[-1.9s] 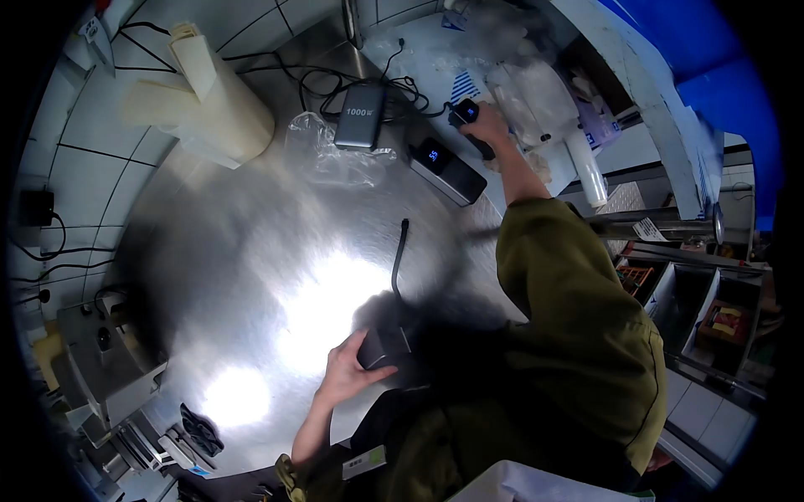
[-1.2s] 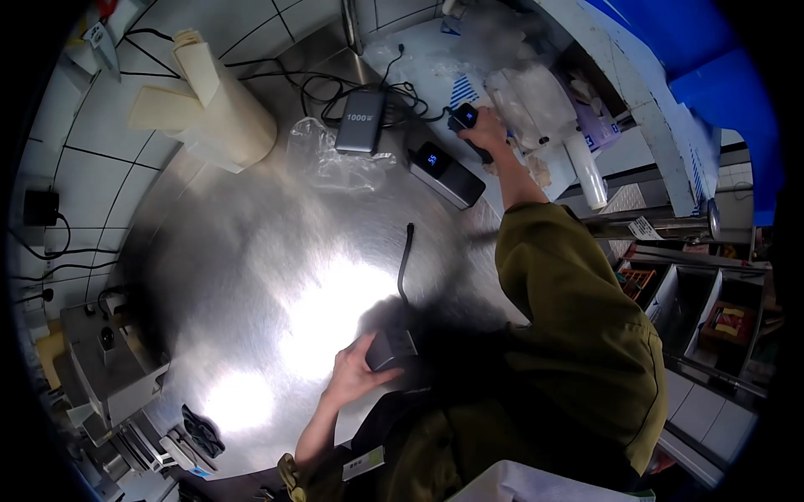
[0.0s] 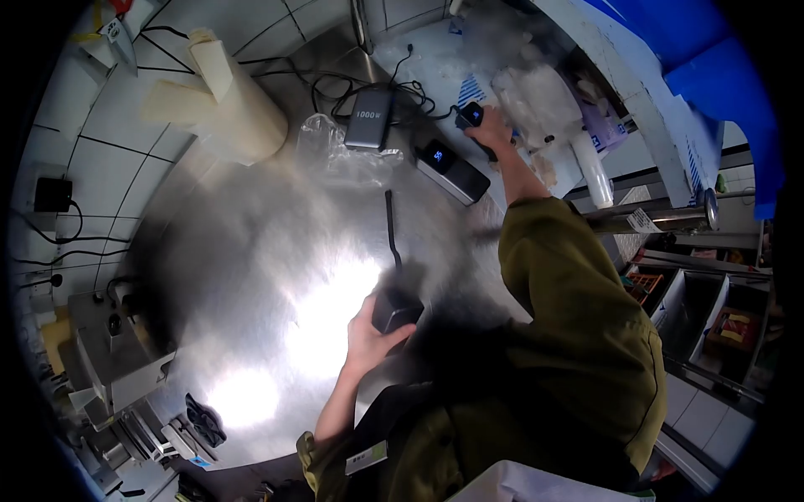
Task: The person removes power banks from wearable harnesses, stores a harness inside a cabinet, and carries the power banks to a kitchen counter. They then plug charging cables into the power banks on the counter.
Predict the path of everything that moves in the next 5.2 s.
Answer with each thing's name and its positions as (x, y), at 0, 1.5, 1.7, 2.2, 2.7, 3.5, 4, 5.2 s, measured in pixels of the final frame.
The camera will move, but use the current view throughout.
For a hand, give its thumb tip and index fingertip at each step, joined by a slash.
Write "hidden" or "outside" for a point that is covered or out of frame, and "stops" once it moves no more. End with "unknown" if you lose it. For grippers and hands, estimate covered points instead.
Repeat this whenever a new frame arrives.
grey power bank with display: (397, 314) (433, 262) (433, 262) (433, 262) (433, 262) (433, 262) (433, 262) (403, 222)
grey 1000W charging hub: (369, 118) (371, 114) (369, 114) (397, 117) (399, 120) (401, 128) (382, 129) (377, 137)
left hand: (412, 327)/(389, 293) (390, 138)/(361, 103) (386, 139)/(354, 100) (404, 146)/(390, 102) (405, 150)/(391, 107) (406, 157)/(386, 121) (390, 156)/(364, 121) (427, 240)/(390, 213)
right hand: (466, 130)/(484, 111) (424, 130)/(426, 120) (424, 135)/(427, 129) (432, 128)/(436, 128) (436, 134)/(438, 133) (451, 131)/(456, 124) (462, 194)/(478, 162) (459, 190)/(481, 165)

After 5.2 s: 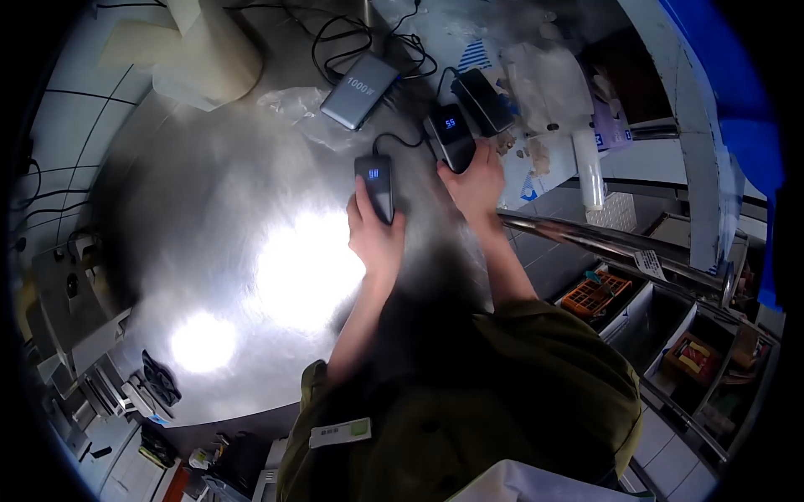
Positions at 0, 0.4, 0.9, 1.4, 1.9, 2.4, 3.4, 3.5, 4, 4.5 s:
grey power bank with display: (374, 191) (389, 172) stops
black power bank with display: (454, 137) (450, 158) (450, 158) (450, 158) (450, 158) (450, 158) (450, 158) (450, 158) (450, 158) (495, 107)
black power bank with display: (482, 102) (482, 102) (476, 94) (476, 94) (481, 96) (477, 77) (479, 16) (476, 22) (478, 34) (478, 34)
grey 1000W charging hub: (359, 90) (359, 90) (359, 90) (359, 90) (359, 90) (359, 90) (424, 10) (423, 19) (417, 27) (414, 26)
crumpled clear plastic bag: (303, 114) (303, 114) (303, 114) (303, 114) (303, 114) (303, 114) (337, 12) stops
left hand: (399, 214)/(361, 179) (382, 186)/(364, 169) (372, 205)/(368, 187) (372, 204)/(368, 186) unknown
right hand: (443, 163)/(474, 141) (464, 136)/(489, 128) (465, 103)/(489, 84) (465, 105)/(492, 82) (471, 114)/(500, 96) (468, 95)/(492, 82) (469, 27)/(495, 23) (466, 34)/(493, 28) (431, 90)/(484, 77) (483, 118)/(510, 101)

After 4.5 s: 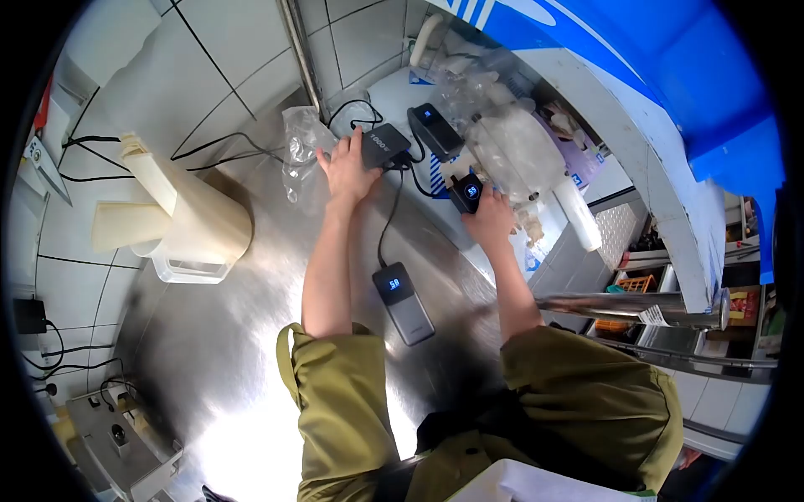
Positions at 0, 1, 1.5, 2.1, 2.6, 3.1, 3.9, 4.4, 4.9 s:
grey power bank with display: (403, 304) (403, 304) (434, 188) (429, 196) stops
black power bank with display: (476, 201) (467, 201) (482, 193) (471, 192) (464, 197) (465, 188) (451, 178) stops
black power bank with display: (436, 131) (436, 131) (436, 131) (436, 131) (431, 116) stops
grey 1000W charging hub: (378, 147) (378, 130) (374, 120) stops
crumpled clear plastic bag: (304, 152) (304, 152) (304, 152) (326, 125) (332, 110) stops
left hand: (378, 174)/(357, 129) (380, 154)/(358, 118) (382, 143)/(356, 111) (379, 137)/(356, 106) (351, 152)/(351, 132) (348, 183)/(348, 164) (378, 139)/(358, 113) (375, 136)/(358, 121) (375, 137)/(357, 121)
right hand: (468, 216)/(487, 190) (453, 223)/(462, 182) (430, 186)/(440, 160) (449, 172)/(456, 162) (431, 139)/(451, 124) (470, 213)/(491, 186) (402, 128)/(405, 127) (408, 132)/(407, 129) (398, 131)/(400, 131)

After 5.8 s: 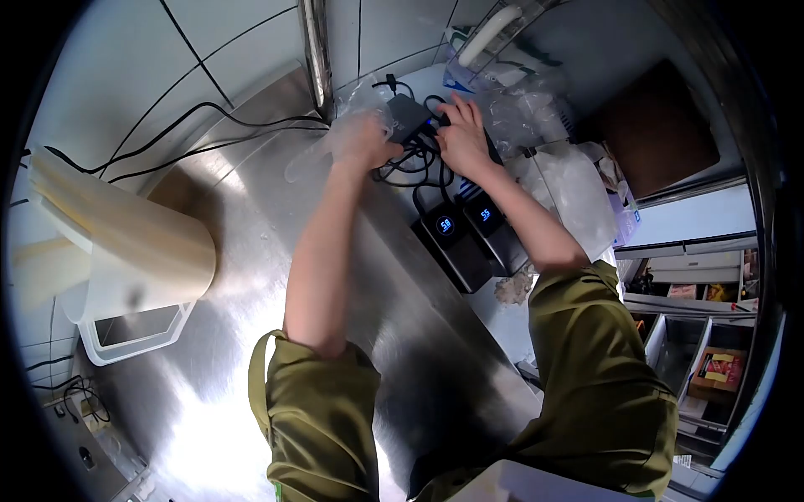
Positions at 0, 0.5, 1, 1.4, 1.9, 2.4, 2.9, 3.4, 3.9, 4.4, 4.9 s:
left hand: (396, 150)/(377, 121) (414, 199)/(408, 187) (274, 470)/(268, 461) (249, 501)/(244, 495) outside/(298, 497) outside/(302, 499) (171, 477)/(170, 467) unknown
right hand: (440, 137)/(444, 133) (459, 156)/(486, 141) unknown

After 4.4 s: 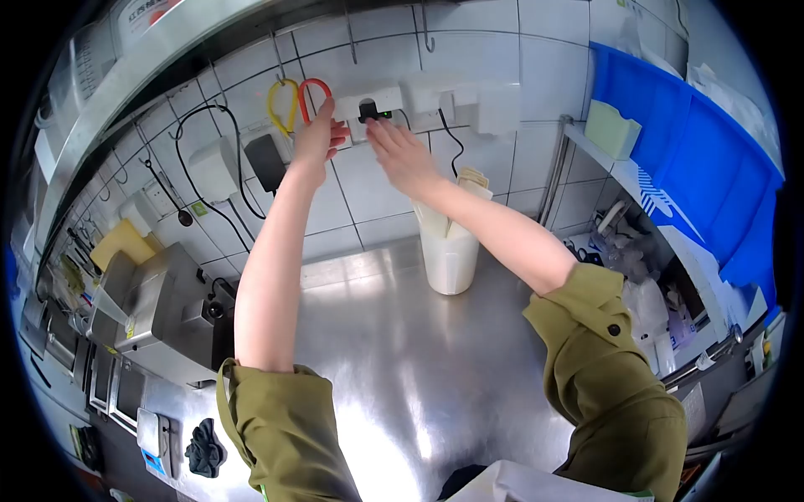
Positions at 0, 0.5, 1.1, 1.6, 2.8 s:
white hinged socket cover: (368, 100) (366, 104) (425, 95) (407, 116) hidden
left hand: (335, 101)/(343, 121) (340, 96)/(332, 117) (400, 122)/(411, 93) (390, 144)/(397, 125) outside
right hand: (388, 148)/(383, 128) (385, 153)/(379, 133) (519, 388)/(519, 365) (598, 425)/(596, 416) outside

